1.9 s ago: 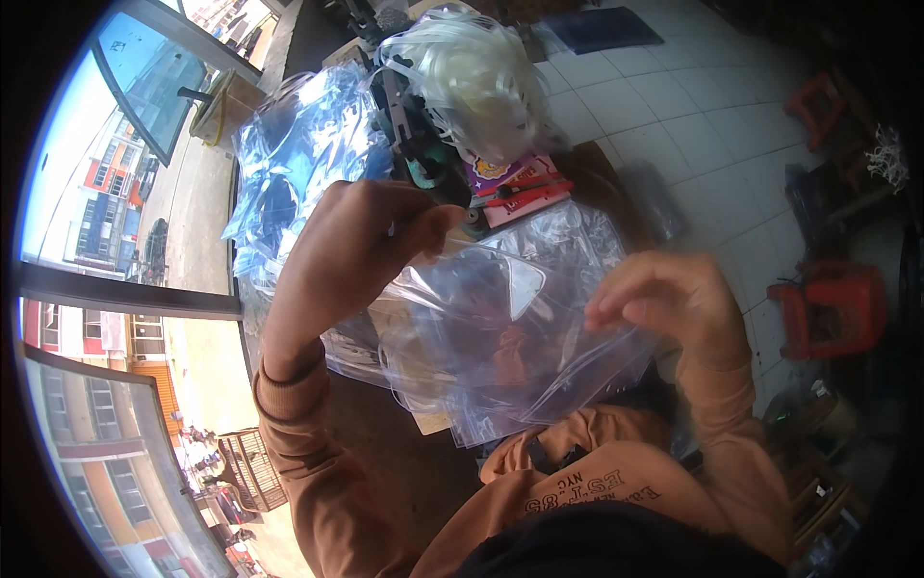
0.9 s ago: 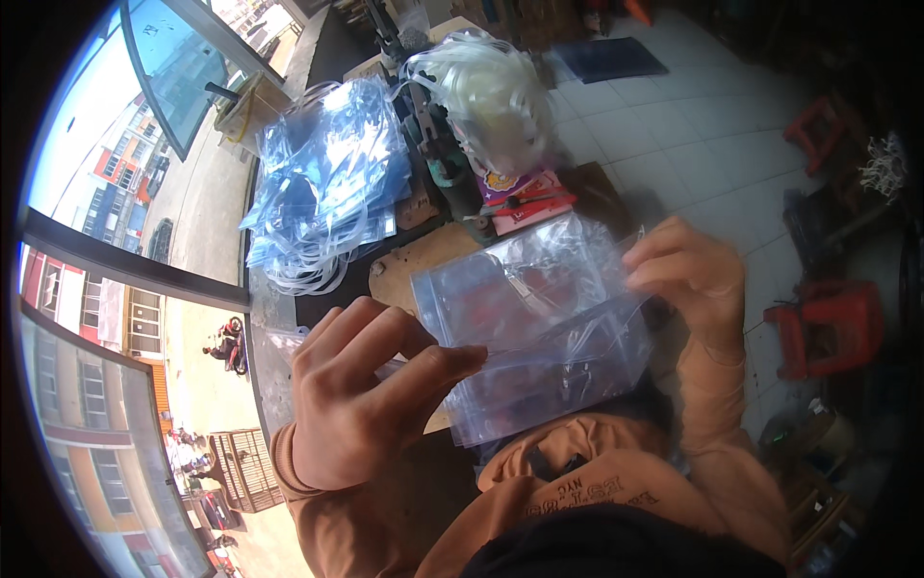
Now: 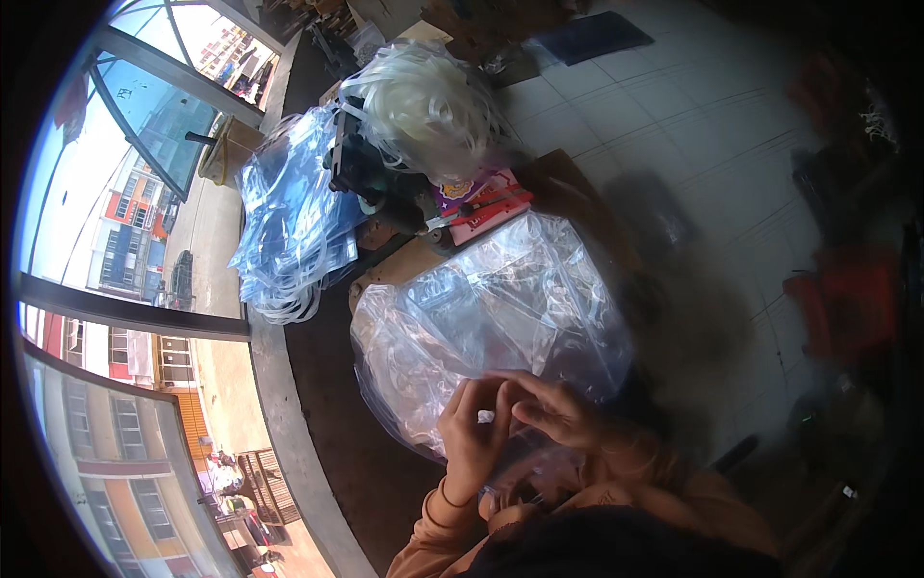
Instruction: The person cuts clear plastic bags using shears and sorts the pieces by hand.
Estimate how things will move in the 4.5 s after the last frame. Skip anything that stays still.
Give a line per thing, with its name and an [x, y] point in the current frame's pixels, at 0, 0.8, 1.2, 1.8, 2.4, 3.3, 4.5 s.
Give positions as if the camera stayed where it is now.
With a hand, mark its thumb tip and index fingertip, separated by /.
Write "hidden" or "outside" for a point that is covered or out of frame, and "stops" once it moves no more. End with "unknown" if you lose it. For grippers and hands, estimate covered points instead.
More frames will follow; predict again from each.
clear plastic bag with handles: [484, 340] [469, 353] [462, 353] [457, 357] [458, 350] [473, 356] hidden
left hand: [503, 388]/[498, 385] [495, 388]/[481, 414] [461, 392]/[453, 420] [465, 433]/[451, 439] [468, 415]/[454, 437] [566, 390]/[555, 344] unknown
right hand: [513, 411]/[490, 375] [554, 379]/[550, 369] [542, 392]/[536, 375] [529, 409]/[524, 400] [535, 402]/[543, 395] [576, 353]/[577, 342] [662, 305]/[658, 269]

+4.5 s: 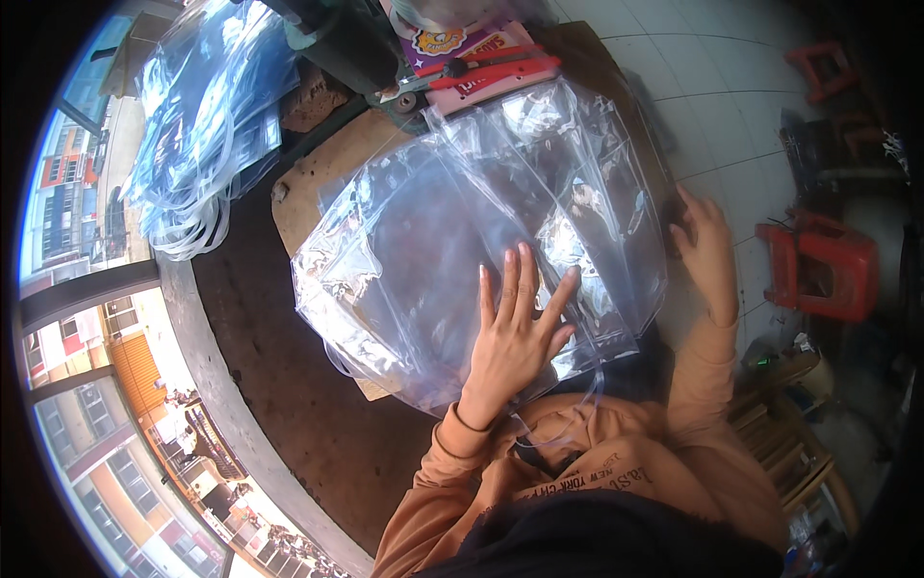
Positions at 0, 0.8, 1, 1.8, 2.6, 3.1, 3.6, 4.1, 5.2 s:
clear plastic bag with handles: hidden [459, 268] [456, 265] [453, 274] [456, 273] [460, 272] [458, 271] [458, 272] [489, 328]
large metal shears with black handles: [666, 181] [639, 337] [623, 332] [604, 320] [602, 319] [607, 313] [597, 311] [597, 306] [622, 243]
right hand: [677, 230]/[680, 187] [644, 385]/[639, 363] [624, 383]/[623, 357] [619, 406]/[607, 361] [609, 417]/[611, 356] [618, 406]/[616, 351] [623, 408]/[620, 352] [613, 397]/[622, 349] [559, 332]/[579, 279]

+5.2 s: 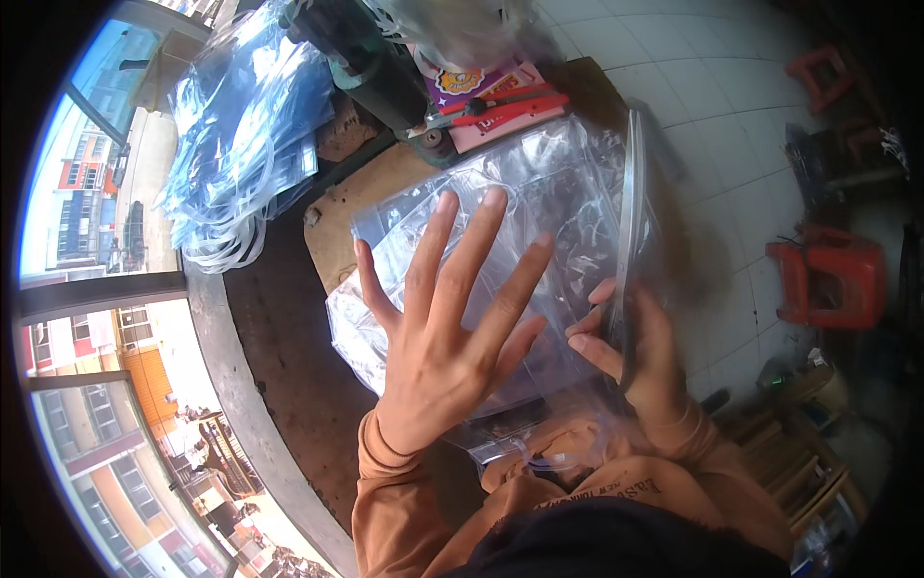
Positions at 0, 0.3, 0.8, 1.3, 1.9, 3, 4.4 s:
clear plastic bag with handles: [513, 340] [506, 356] [505, 355] [489, 340] [491, 335] [464, 316] [465, 323]
large metal shears with black handles: [628, 260] [643, 269] [638, 271] [641, 274] [639, 268] [626, 277] [708, 254]
left hand: [524, 319]/[536, 248] [547, 302]/[549, 278] [534, 295]/[546, 290] [492, 261]/[491, 237] [485, 248]/[493, 229] [547, 328]/[552, 315] [549, 319]/[558, 308]
right hand: [576, 346]/[593, 297] [585, 351]/[604, 301] [585, 356]/[600, 303] [589, 363]/[602, 315] [590, 355]/[605, 305] [581, 352]/[598, 294] [665, 296]/[679, 257]

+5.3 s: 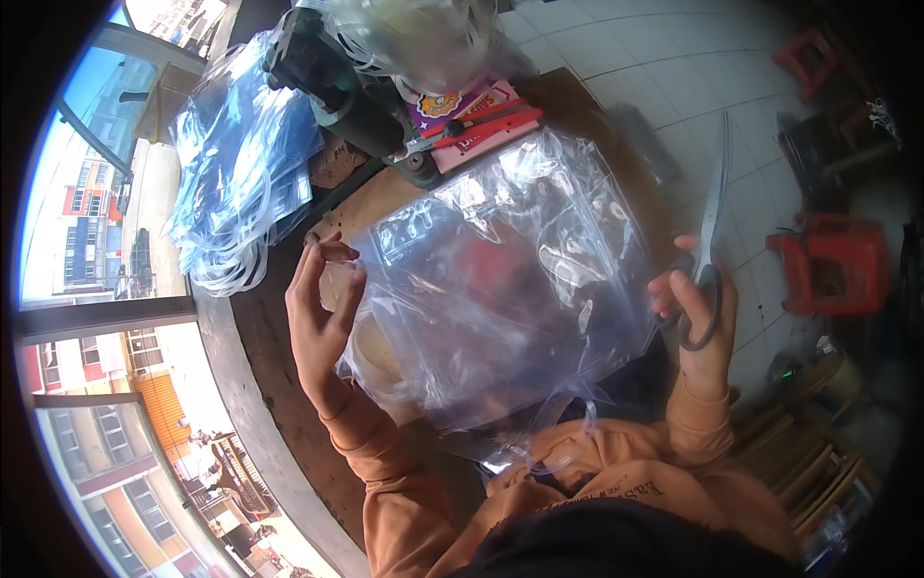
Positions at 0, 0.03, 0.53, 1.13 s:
clear plastic bag with handles: [484, 325] [471, 344] [231, 381] [469, 327]
large metal shears with black handles: [707, 246] [709, 245] [666, 255] [641, 303]
left hand: [355, 272]/[342, 256] [343, 278]/[331, 265] [198, 535]/[192, 534] [589, 416]/[596, 401]
right hand: [680, 271]/[680, 241] [681, 271]/[681, 241] [634, 298]/[636, 260] [605, 394]/[612, 330]

